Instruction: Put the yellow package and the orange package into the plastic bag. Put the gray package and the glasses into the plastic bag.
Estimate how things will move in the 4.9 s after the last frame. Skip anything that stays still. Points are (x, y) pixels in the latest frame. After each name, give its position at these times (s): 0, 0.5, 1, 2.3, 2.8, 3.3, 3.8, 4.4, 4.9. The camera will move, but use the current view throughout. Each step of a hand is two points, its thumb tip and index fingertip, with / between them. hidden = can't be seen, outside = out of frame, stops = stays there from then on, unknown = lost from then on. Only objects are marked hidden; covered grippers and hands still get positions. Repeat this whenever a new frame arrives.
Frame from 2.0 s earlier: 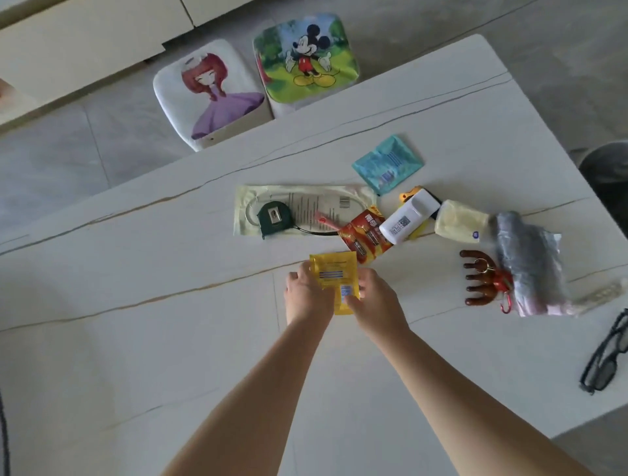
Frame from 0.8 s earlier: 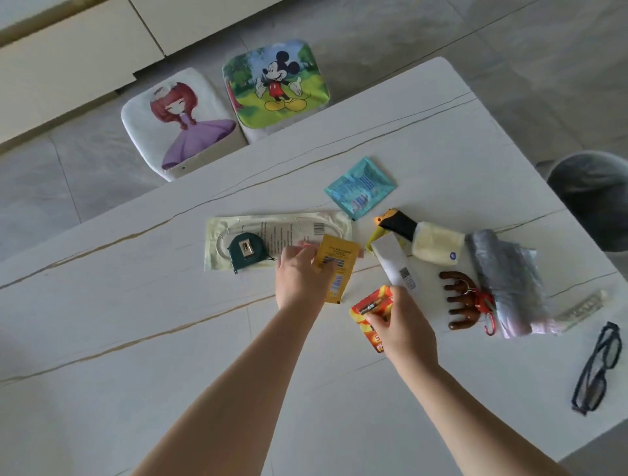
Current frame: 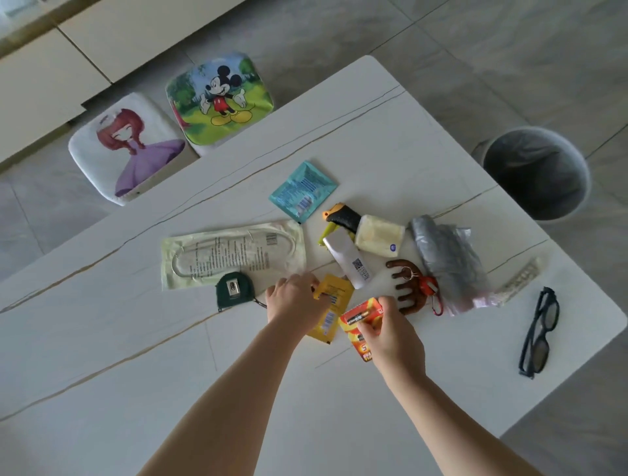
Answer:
yellow packet: (328, 307) (389, 323) outside hidden hidden hidden hidden hidden hidden
orange battery package: (364, 327) (436, 357) outside outside outside stops
black glasses: (539, 333) (539, 333) (539, 333) (539, 333) (539, 333) (539, 333) (539, 333) (543, 319) (515, 328)
left hand: (324, 293)/(318, 283) (390, 317)/(393, 313) outside unknown
right hand: (362, 316)/(374, 298) (449, 349)/(458, 340) outside unknown

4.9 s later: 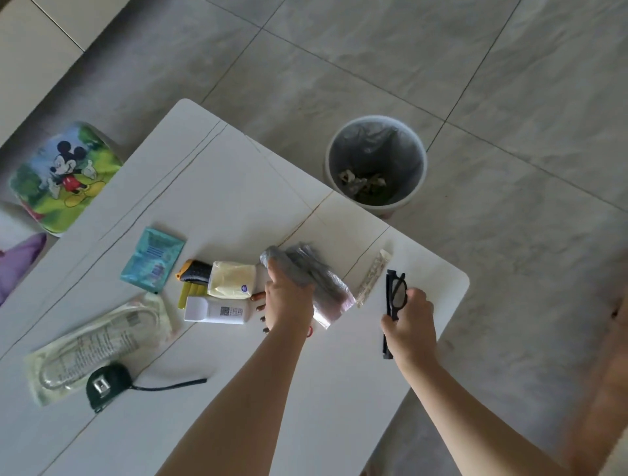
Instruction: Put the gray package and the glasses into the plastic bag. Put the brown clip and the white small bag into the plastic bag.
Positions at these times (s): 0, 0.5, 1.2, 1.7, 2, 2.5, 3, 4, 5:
gray plastic roll package: (309, 285) (328, 300) (339, 336) outside hidden hidden outside hidden hidden
black glasses: (394, 312) (379, 269) (437, 354) outside hidden hidden outside hidden hidden
slim clear-wrapped stick: (372, 278) (387, 294) (418, 328) outside hidden outside outside hidden hidden
left hand: (307, 285)/(269, 256) (329, 300)/(301, 284) (342, 329)/(337, 315) outside unknown
right hand: (386, 317)/(400, 298) (363, 276)/(390, 256) (421, 346)/(417, 337) outside unknown

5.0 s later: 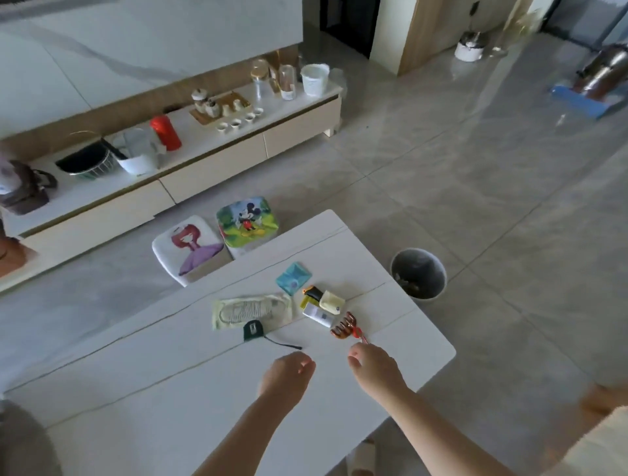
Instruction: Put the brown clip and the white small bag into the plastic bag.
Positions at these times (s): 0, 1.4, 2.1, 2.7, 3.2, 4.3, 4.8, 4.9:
brown claw clip: (343, 326) (351, 330) (311, 335) (327, 336) (408, 361) outside outside outside
red keychain clasp: (358, 334) (359, 323) hidden hidden hidden outside outside outside
small cream-white tissue pack: (332, 302) (332, 302) (329, 303) (367, 328) (462, 376) outside outside outside
left hand: (312, 361)/(315, 362) (354, 346)/(346, 332) (314, 331)/(306, 335) (333, 337)/(331, 339) (418, 363)/(419, 365) outside outside outside
right hand: (352, 351)/(349, 351) (355, 323)/(356, 323) (325, 318)/(333, 304) (366, 326)/(365, 322) (463, 379)/(471, 369) outside outside outside

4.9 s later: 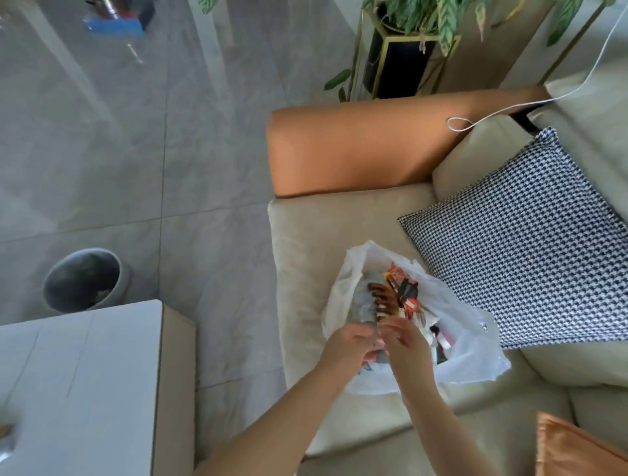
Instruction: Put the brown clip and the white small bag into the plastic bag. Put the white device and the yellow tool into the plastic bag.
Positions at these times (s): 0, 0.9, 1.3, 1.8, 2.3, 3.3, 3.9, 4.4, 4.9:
white remote-like device: outside outside outside outside outside outside outside (298, 298) (391, 311)
black and yellow utility knife: outside outside outside outside outside outside (69, 349) (369, 313) (430, 333)
yellow battery pack: outside outside outside outside outside outside (12, 373) (352, 310) (418, 329)
left hand: (373, 341)/(381, 337) (45, 448)/(63, 451) outside outside outside outside outside (289, 309)/(294, 280) (392, 322)/(382, 292)
right hand: (383, 333)/(378, 322) (61, 405)/(62, 409) outside outside outside outside outside (346, 305)/(346, 299) (414, 332)/(410, 330)

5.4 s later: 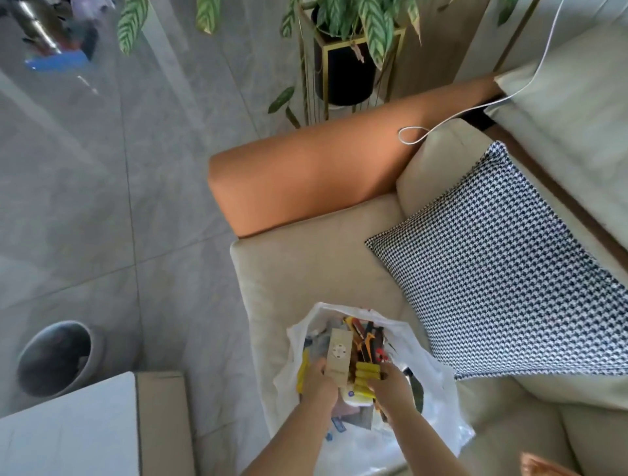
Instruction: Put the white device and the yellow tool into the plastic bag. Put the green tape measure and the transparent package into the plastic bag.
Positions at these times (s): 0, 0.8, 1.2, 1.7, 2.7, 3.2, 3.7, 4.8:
left hand: (331, 362)/(338, 353) (260, 452)/(270, 440) outside outside outside outside outside outside
right hand: (370, 382)/(369, 370) (296, 417)/(292, 404) outside outside outside outside outside outside

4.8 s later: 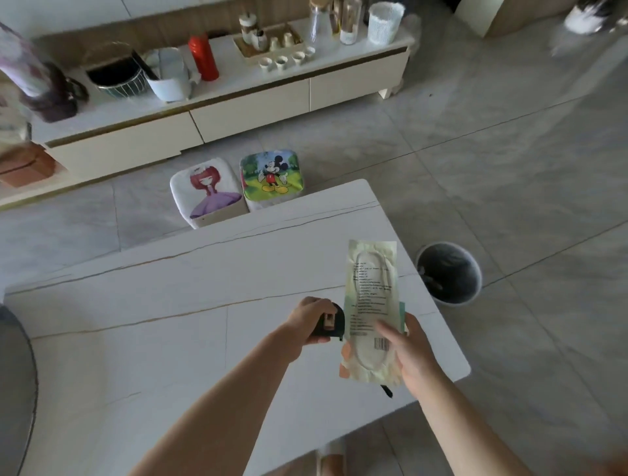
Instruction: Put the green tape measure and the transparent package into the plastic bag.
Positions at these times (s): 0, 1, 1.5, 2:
green tape measure: (330, 321) outside outside outside
long transparent package: (372, 311) outside hidden outside
teal packet: (401, 316) outside hidden outside
left hand: (333, 308)/(329, 305) outside outside outside
right hand: (370, 323)/(373, 312) outside unknown

